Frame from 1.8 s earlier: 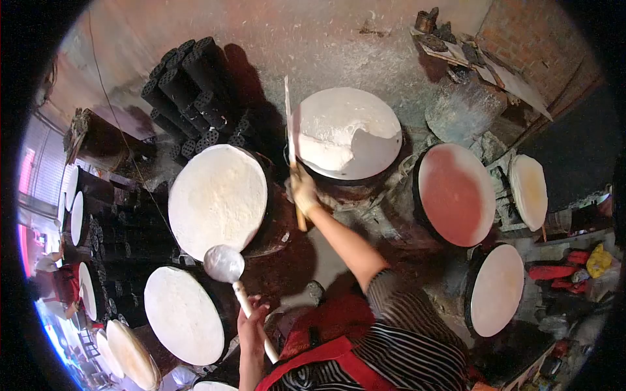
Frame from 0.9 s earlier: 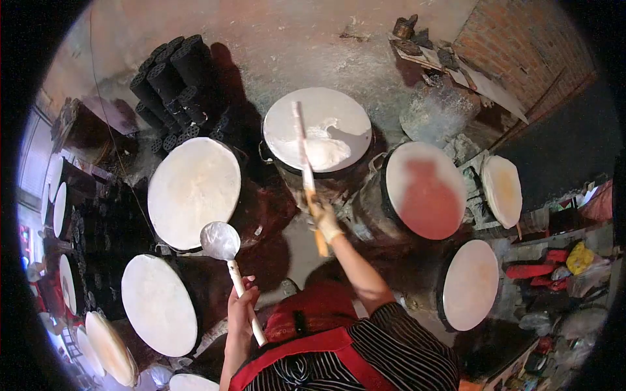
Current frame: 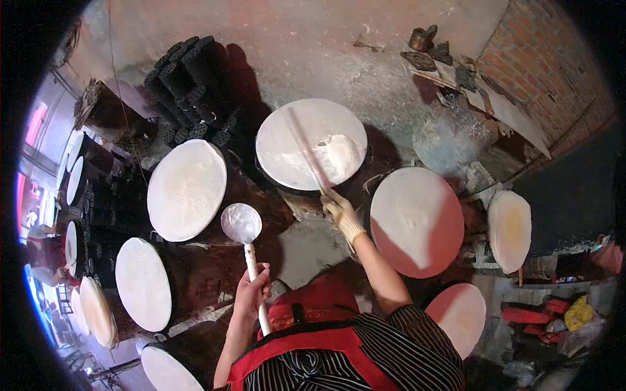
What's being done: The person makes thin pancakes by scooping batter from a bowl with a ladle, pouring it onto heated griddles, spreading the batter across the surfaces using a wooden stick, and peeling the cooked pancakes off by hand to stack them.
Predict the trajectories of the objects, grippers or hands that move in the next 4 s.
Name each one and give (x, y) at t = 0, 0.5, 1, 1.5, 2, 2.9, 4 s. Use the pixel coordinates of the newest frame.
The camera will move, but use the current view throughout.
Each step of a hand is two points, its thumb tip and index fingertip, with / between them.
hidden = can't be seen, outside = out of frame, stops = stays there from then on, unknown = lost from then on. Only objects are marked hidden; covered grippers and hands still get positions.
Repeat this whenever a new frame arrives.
metal ladle with white handle: (250, 259) (249, 247) (261, 213) (279, 187) (240, 254) (214, 282) outside
long flat wooden stick: (322, 183) (341, 181) (337, 194) (333, 197) (334, 199) (325, 274) (486, 299)
thin round pancake: (457, 318) (457, 318) (457, 318) (457, 318) (457, 318) (457, 318) (425, 328)
left hand: (266, 270)/(267, 266) (256, 257)/(255, 258) (265, 217)/(266, 222) (280, 184)/(286, 185) (248, 262)/(249, 263) (213, 287)/(216, 287) outside
right hand: (328, 200)/(327, 188) (346, 199)/(343, 192) (347, 224)/(349, 210) (338, 215)/(336, 212) (343, 235)/(343, 218) (311, 310)/(315, 306) (486, 323)/(486, 318)

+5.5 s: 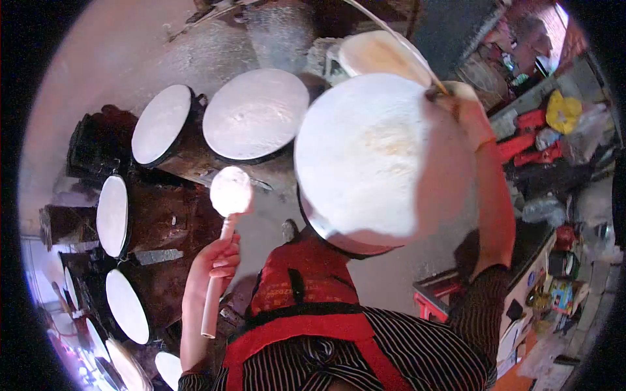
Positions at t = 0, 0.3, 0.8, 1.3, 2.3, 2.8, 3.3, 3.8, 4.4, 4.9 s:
metal ladle with white handle: (225, 238) (216, 242) (220, 231) (270, 296) (434, 265) (345, 338) (287, 371) (307, 383) (339, 389) outside
long flat wooden stick: (411, 49) outside (359, 95) (408, 145) (454, 268) (426, 281) (436, 299) (438, 280) (457, 254) (424, 267)
thin round pancake: (381, 161) (463, 67) (406, 81) stops
left hand: (224, 238)/(234, 236) (215, 247)/(227, 244) (220, 243)/(224, 221) (269, 304)/(280, 295) (435, 265)/(435, 260) (350, 340)/(349, 344) (293, 364)/(294, 369) (313, 379)/(319, 380) (343, 385)/(346, 384) outside
right hand: (437, 86)/(430, 94) (513, 30)/(515, 14) (393, 118)/(398, 105) (425, 210)/(423, 197) (440, 303)/(449, 291) (413, 296)/(421, 284) (425, 316)/(431, 305) (440, 298)/(439, 285) (464, 272)/(459, 261) (451, 278)/(442, 270)

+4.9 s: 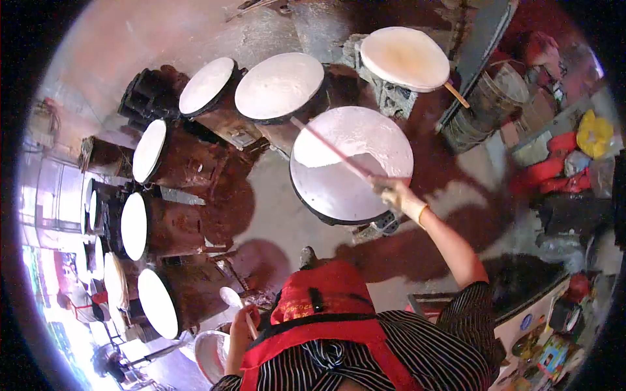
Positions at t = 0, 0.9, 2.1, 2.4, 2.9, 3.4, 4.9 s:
metal ladle with white handle: (242, 308) (198, 262) (212, 275) (220, 291) (245, 279) (229, 257) (285, 210)
long flat wooden stick: (352, 166) (298, 209) (313, 233) (311, 228) (372, 221) (382, 212) (337, 246)
left hand: (250, 314)/(253, 308) (197, 266)/(206, 268) (211, 281)/(218, 284) (217, 294)/(228, 297) (243, 282)/(252, 286) (236, 261)/(235, 265) (294, 214)/(297, 215)
right hand: (381, 193)/(373, 182) (285, 229)/(290, 218) (310, 256)/(306, 255) (319, 254)/(317, 248) (377, 255)/(373, 254) (364, 230)/(371, 219) (342, 267)/(344, 257)

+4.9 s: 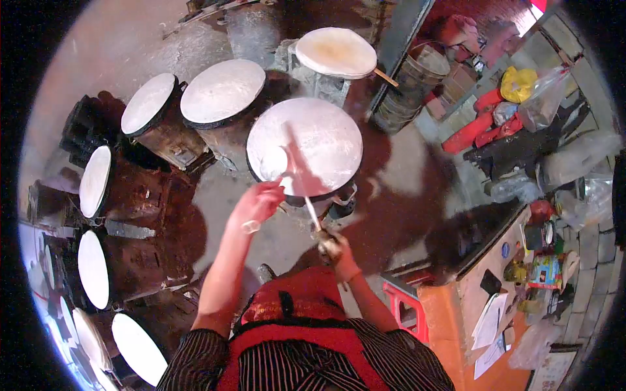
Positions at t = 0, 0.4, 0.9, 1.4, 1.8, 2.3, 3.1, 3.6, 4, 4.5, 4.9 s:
metal ladle with white handle: (266, 184) (212, 215) (127, 254) (79, 279) (69, 269) (67, 271) (88, 308) (82, 297) (101, 312) (184, 347) (184, 343)
long flat wooden stick: (315, 217) (292, 203) (155, 183) (76, 221) (76, 206) (35, 173) (40, 256) (60, 265) (66, 305) (137, 366) (151, 364)
thin round pancake: (95, 181) (95, 181) (95, 181) (95, 181) (88, 180) (63, 169) (57, 292) (78, 298) (72, 296) stops
left hand: (275, 185)/(278, 186) (215, 216)/(216, 219) (130, 255)/(130, 257) (80, 277)/(82, 275) (69, 269)/(70, 266) (67, 272)/(67, 268) (88, 306)/(88, 305) (80, 298)/(82, 297) (100, 314)/(102, 313) (181, 346)/(182, 346) (185, 344)/(183, 343)
right hand: (326, 236)/(324, 226) (319, 235)/(316, 229) (180, 228)/(181, 210) (83, 209)/(80, 204) (79, 194)/(77, 192) (44, 181)/(45, 179) (42, 266)/(43, 266) (65, 273)/(67, 273) (66, 294)/(69, 296) (123, 356)/(129, 358) (142, 364)/(149, 366)

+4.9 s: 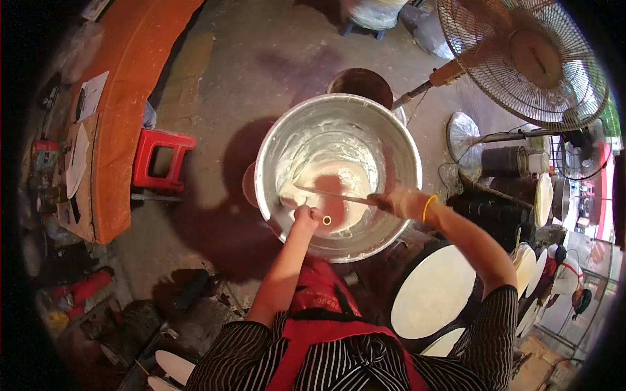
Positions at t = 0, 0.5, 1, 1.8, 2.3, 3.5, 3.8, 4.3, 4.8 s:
metal ladle with white handle: (301, 208) (357, 230) (328, 182) (340, 206) (339, 286) outside outside outside outside
long flat wooden stick: (357, 199) (392, 277) (371, 233) (375, 279) (379, 326) outside outside outside outside
left hand: (303, 205)/(303, 209) (358, 240)/(351, 237) (329, 185)/(329, 168) (352, 222)/(354, 218) (341, 295)/(344, 284) outside outside outside outside
right hand: (379, 204)/(370, 196) (400, 319)/(402, 305) (380, 265)/(377, 256) (374, 299)/(382, 281) (384, 354)/(394, 345) outside outside outside outside

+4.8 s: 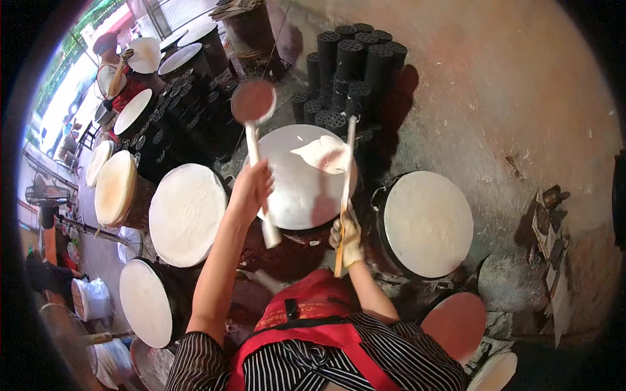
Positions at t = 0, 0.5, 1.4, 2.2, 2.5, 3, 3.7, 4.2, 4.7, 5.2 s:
metal ladle with white handle: (254, 152) (204, 270) (228, 287) (252, 300) (260, 309) (244, 289) (201, 358) (211, 348) (229, 338) (260, 321)
long flat wooden stick: (345, 195) (295, 180) (333, 177) (303, 185) (308, 177) (327, 230) (227, 206) (278, 255) (304, 247) (338, 220)
left hand: (264, 161)/(268, 168) (222, 278)/(220, 285) (245, 290)/(247, 299) (269, 300)/(272, 298) (276, 308)/(278, 306) (259, 300)/(260, 296) (216, 363)/(218, 361) (226, 356)/(229, 352) (244, 348)/(248, 343) (276, 329)/(279, 328)
right hand: (345, 213)/(345, 202) (291, 191)/(293, 190) (336, 197)/(332, 189) (336, 193)/(325, 189) (337, 184)/(330, 182) (359, 255)/(353, 246) (223, 213)/(225, 215) (281, 261)/(269, 266) (313, 257)/(306, 267) (348, 234)/(343, 228)

